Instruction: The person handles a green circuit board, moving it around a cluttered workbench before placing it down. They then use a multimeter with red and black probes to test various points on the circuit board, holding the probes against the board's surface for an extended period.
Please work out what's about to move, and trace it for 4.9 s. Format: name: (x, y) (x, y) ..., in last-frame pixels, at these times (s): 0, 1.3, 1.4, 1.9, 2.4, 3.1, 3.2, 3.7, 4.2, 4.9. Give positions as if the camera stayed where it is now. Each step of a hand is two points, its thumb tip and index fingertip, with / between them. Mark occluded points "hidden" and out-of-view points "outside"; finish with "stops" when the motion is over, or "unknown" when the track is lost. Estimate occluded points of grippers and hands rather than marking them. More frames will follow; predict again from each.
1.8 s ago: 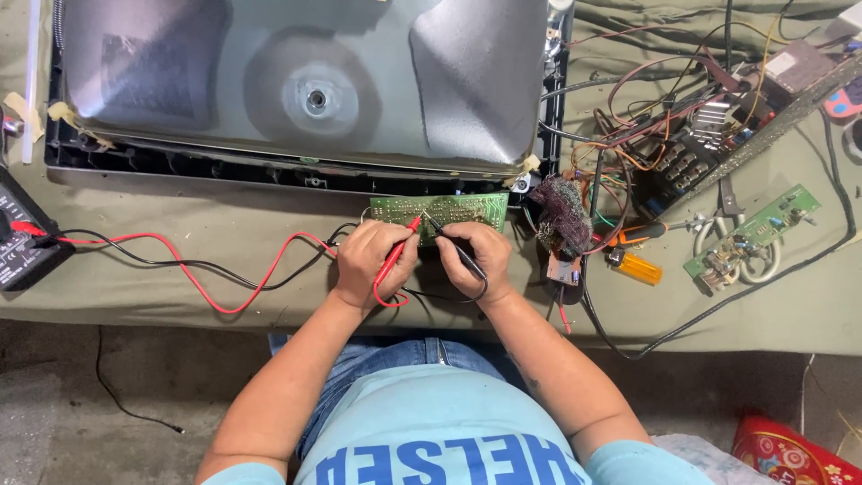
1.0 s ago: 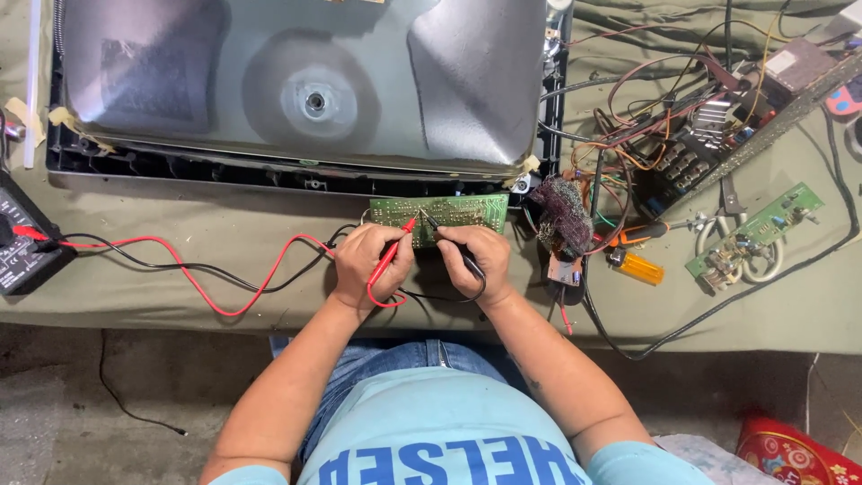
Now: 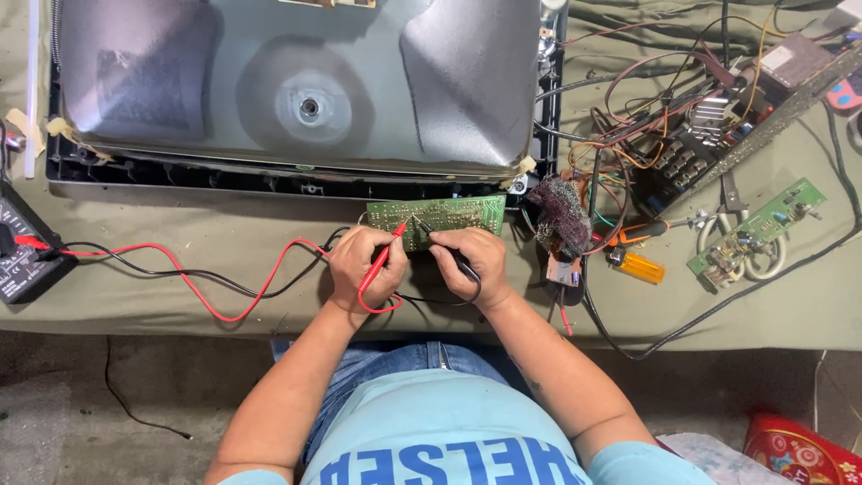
left hand: (396, 237)/(393, 244) (405, 238)/(400, 243) (405, 238)/(400, 244) (408, 237)/(402, 243) (411, 241)/(405, 247) (413, 244)/(408, 248) (413, 242)/(407, 245) stops

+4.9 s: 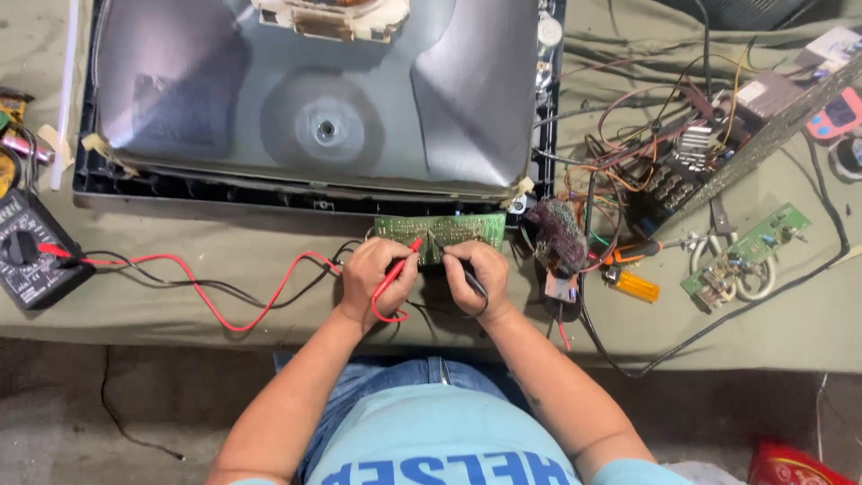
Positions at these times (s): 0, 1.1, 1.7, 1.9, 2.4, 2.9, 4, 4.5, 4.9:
red multimeter probe: (400, 265) (402, 264) (401, 263) (401, 264) (401, 265) (395, 267) (382, 261) stops
black multimeter probe: (463, 267) (462, 269) (463, 268) (465, 268) (465, 271) (463, 270) (445, 269) stops
left hand: (415, 255)/(410, 261) (416, 254)/(412, 258) (415, 254)/(411, 254) (417, 255)/(413, 257) (416, 254)/(412, 255) (407, 255)/(404, 261) (394, 248)/(391, 253) stops
right hand: (447, 260)/(445, 255) (447, 257)/(445, 253) (449, 258)/(447, 252) (449, 257)/(446, 254) (449, 257)/(446, 254) (449, 257)/(446, 254) (428, 262)/(428, 253) stops

